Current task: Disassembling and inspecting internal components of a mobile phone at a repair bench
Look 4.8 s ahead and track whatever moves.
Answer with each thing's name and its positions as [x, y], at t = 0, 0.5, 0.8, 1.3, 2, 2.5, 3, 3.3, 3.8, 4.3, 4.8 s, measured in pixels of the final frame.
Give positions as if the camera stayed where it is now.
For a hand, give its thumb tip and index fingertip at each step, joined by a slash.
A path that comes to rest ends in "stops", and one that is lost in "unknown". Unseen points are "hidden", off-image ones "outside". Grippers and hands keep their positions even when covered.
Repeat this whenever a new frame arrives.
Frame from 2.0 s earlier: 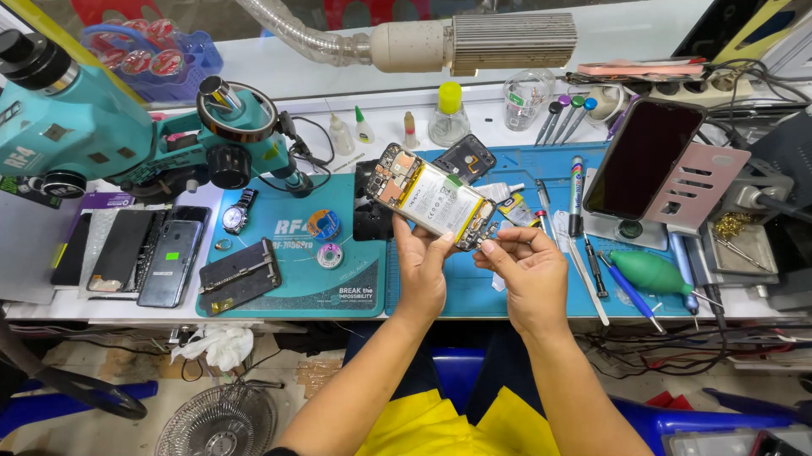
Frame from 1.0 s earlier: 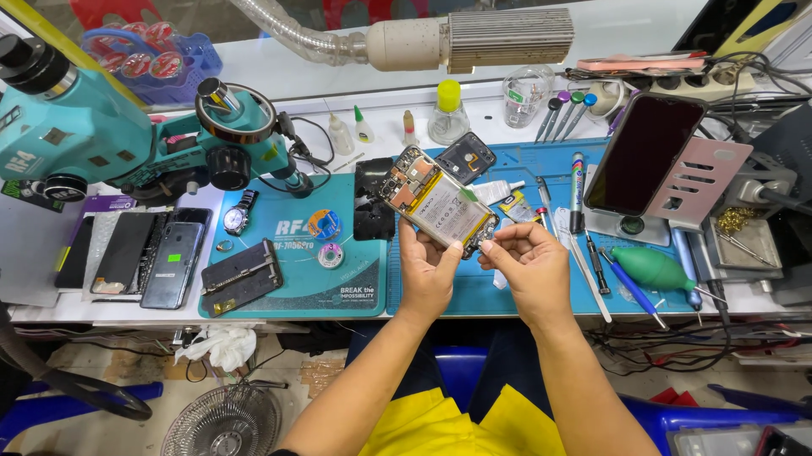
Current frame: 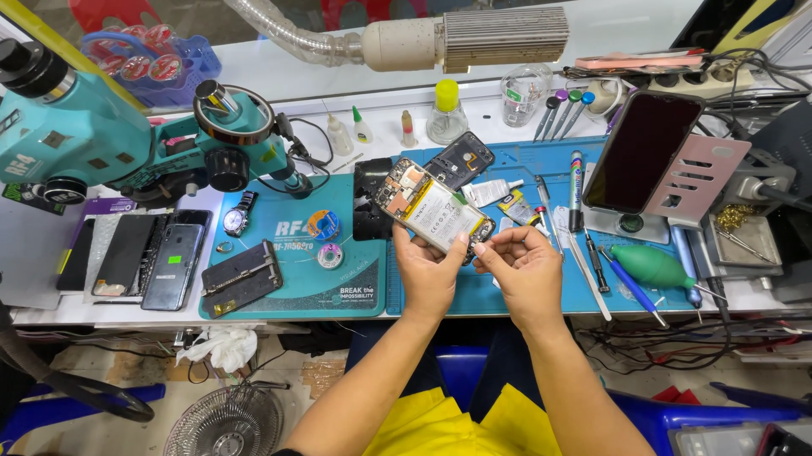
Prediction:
opened phone with exposed battery: [434, 209] [423, 210] [425, 210] [425, 210] [426, 212] [430, 217] [437, 223] [438, 223] [441, 223] [446, 225] [497, 286]
left hand: [468, 235]/[414, 203] [451, 224]/[395, 203] [455, 227]/[402, 204] [456, 225]/[399, 201] [455, 226]/[394, 197] [437, 239]/[405, 200] [436, 239]/[400, 195] [437, 238]/[399, 194] [441, 240]/[401, 198] [459, 251]/[414, 203] [486, 269]/[479, 235]
right hand: [481, 243]/[495, 239] [473, 250]/[489, 243] [471, 252]/[484, 235] [473, 248]/[484, 237] [474, 243]/[478, 233] [490, 241]/[484, 236] [480, 251]/[481, 244] [483, 253]/[483, 251] [483, 250]/[477, 257] [498, 238]/[499, 241] [524, 227]/[514, 236]

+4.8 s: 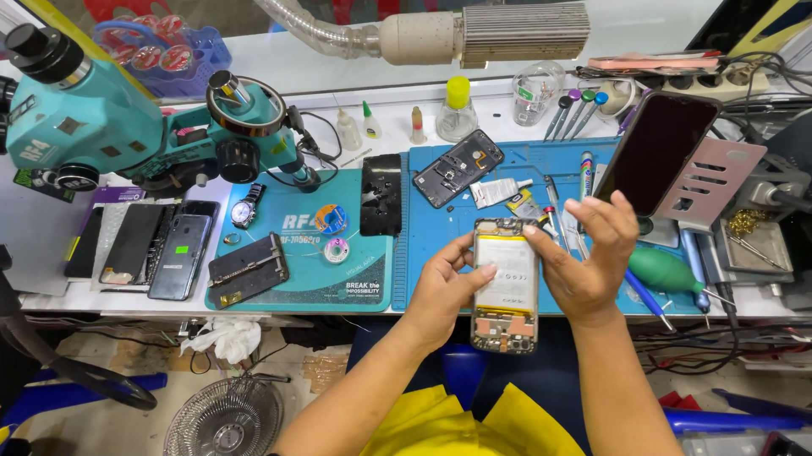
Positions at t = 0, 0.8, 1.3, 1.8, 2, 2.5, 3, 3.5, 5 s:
opened phone with exposed battery: [505, 284] [487, 269] [485, 275] [484, 270] [486, 271] [486, 273] [485, 271] [487, 268] [492, 269]
left hand: [494, 267]/[487, 233] [491, 235]/[489, 230] [495, 246]/[494, 242] [488, 238]/[488, 237] [489, 241]/[489, 239] [493, 243]/[490, 241] [484, 236]/[479, 234] [485, 234]/[480, 234] [498, 238]/[486, 237]
right hand: [534, 225]/[524, 234] [511, 241]/[503, 227] [515, 242]/[515, 244] [509, 240]/[506, 237] [514, 242]/[503, 245] [513, 239]/[513, 240] [515, 238]/[521, 231] [508, 243]/[505, 233] [514, 238]/[541, 227]

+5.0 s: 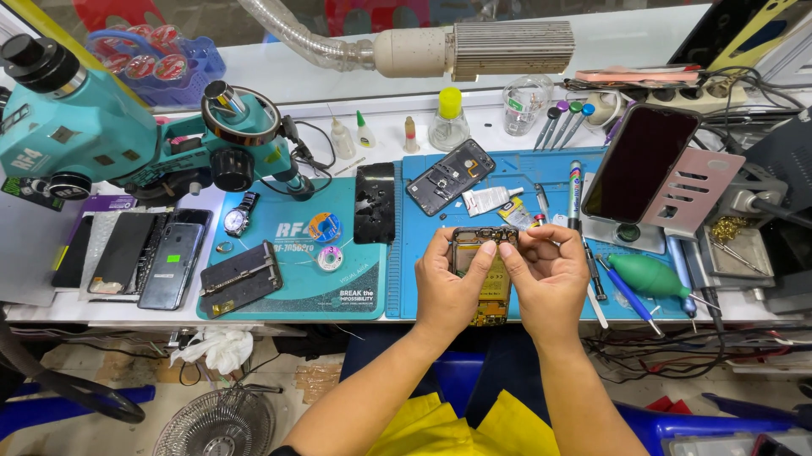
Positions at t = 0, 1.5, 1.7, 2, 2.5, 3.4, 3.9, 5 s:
opened phone with exposed battery: [486, 275] [484, 280] [485, 283] [479, 289] [452, 216] [448, 225] [382, 200] [409, 202]
left hand: [491, 244]/[479, 243] [488, 252]/[478, 248] [489, 253]/[479, 247] [484, 241]/[481, 235] [466, 224]/[443, 194] [464, 235]/[437, 198] [397, 203]/[359, 180] [430, 227]/[399, 192]
right hand: [507, 244]/[532, 233] [503, 249]/[532, 237] [502, 249]/[532, 238] [508, 252]/[533, 227] [482, 259]/[507, 243] [499, 243]/[496, 240] [559, 218]/[544, 227] [491, 243]/[510, 215]

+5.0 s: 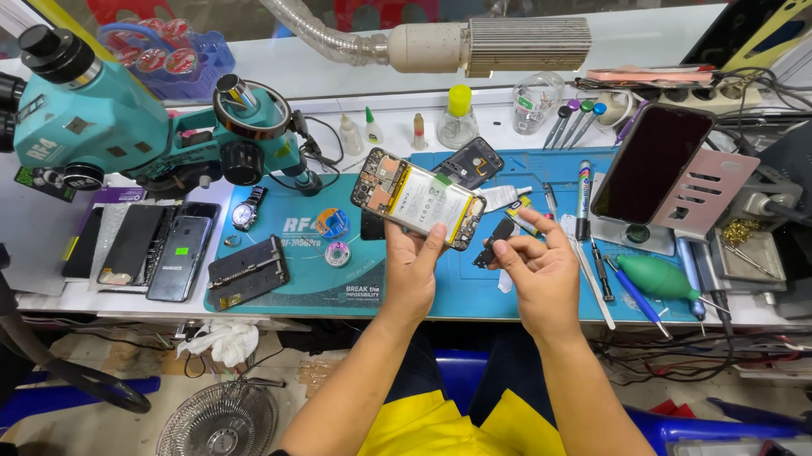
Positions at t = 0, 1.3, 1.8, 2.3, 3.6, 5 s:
opened phone with exposed battery: [419, 199] [452, 209] [455, 210] [447, 207] [466, 211] [459, 225]
left hand: [439, 224]/[409, 189] [470, 239]/[451, 208] [471, 244]/[451, 210] [485, 259]/[448, 208] [483, 264]/[447, 193] [482, 240]/[473, 219]
right hand: [500, 242]/[519, 214] [503, 236]/[515, 216] [500, 239]/[515, 213] [496, 237]/[504, 226] [523, 242]/[508, 241] [524, 228]/[510, 221]

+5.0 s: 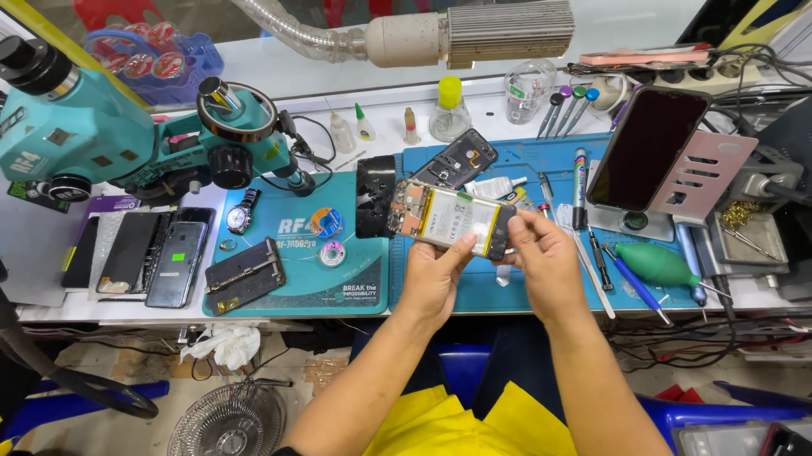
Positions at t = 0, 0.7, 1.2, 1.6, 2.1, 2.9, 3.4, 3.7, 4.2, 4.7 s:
opened phone with exposed battery: [452, 219] [472, 257] [471, 252] [472, 252] [466, 248] [465, 246] [468, 248] [469, 245] [512, 178] [454, 197]
small black phone speaker cover: [502, 233] [480, 230] [474, 223] [474, 224] [463, 217] [463, 212] [468, 214] [469, 212] [515, 233] [477, 250]
left hand: [474, 233]/[465, 212] [485, 226]/[486, 220] [488, 225]/[482, 215] [487, 225]/[482, 218] [474, 218]/[469, 209] [477, 217]/[469, 205] [482, 221]/[476, 209] [485, 218]/[478, 203] [423, 221]/[429, 185] [460, 213]/[446, 185]
right hand: [517, 219]/[503, 213] [482, 240]/[481, 227] [496, 234]/[489, 219] [495, 234]/[490, 221] [488, 231]/[483, 215] [485, 217]/[482, 218] [490, 218]/[491, 225] [494, 215]/[488, 216] [504, 227]/[520, 214] [500, 249]/[500, 224]

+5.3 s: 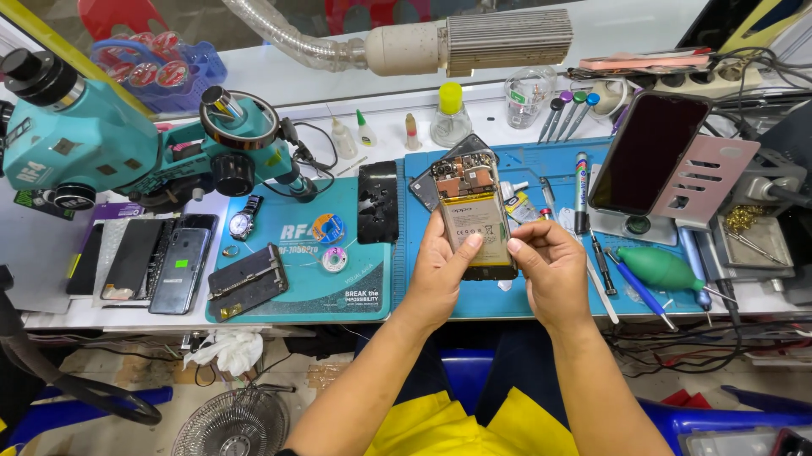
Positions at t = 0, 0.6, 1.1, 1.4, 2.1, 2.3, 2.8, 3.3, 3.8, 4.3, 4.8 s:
opened phone with exposed battery: [473, 217] [491, 234] [492, 232] [492, 234] [493, 241] [498, 245] [499, 251] [480, 228] [478, 226] [467, 226] [453, 225]
small black phone speaker cover: [490, 272] [498, 290] [501, 284] [498, 284] [496, 293] [498, 298] [500, 309] [498, 274] [518, 262] [495, 235] [472, 238]
white charging cable: hidden hidden hidden hidden hidden hidden hidden hidden [809, 342] [713, 381] [655, 368]
left hand: [478, 232]/[467, 196] [494, 249]/[483, 203] [499, 252]/[484, 207] [496, 252]/[482, 210] [493, 259]/[481, 215] [494, 263]/[482, 218] [502, 268]/[493, 226] [453, 227]/[470, 197] [461, 234]/[463, 198] [430, 222]/[462, 214] [414, 220]/[462, 211]
right hand: [510, 238]/[513, 232] [522, 211]/[520, 201] [521, 211]/[522, 200] [519, 215]/[527, 204] [510, 220]/[507, 210] [509, 222]/[512, 226] [539, 273]/[552, 236] [747, 376]/[731, 366] [756, 334]/[748, 341] [616, 404]/[624, 411] [596, 405]/[603, 431]

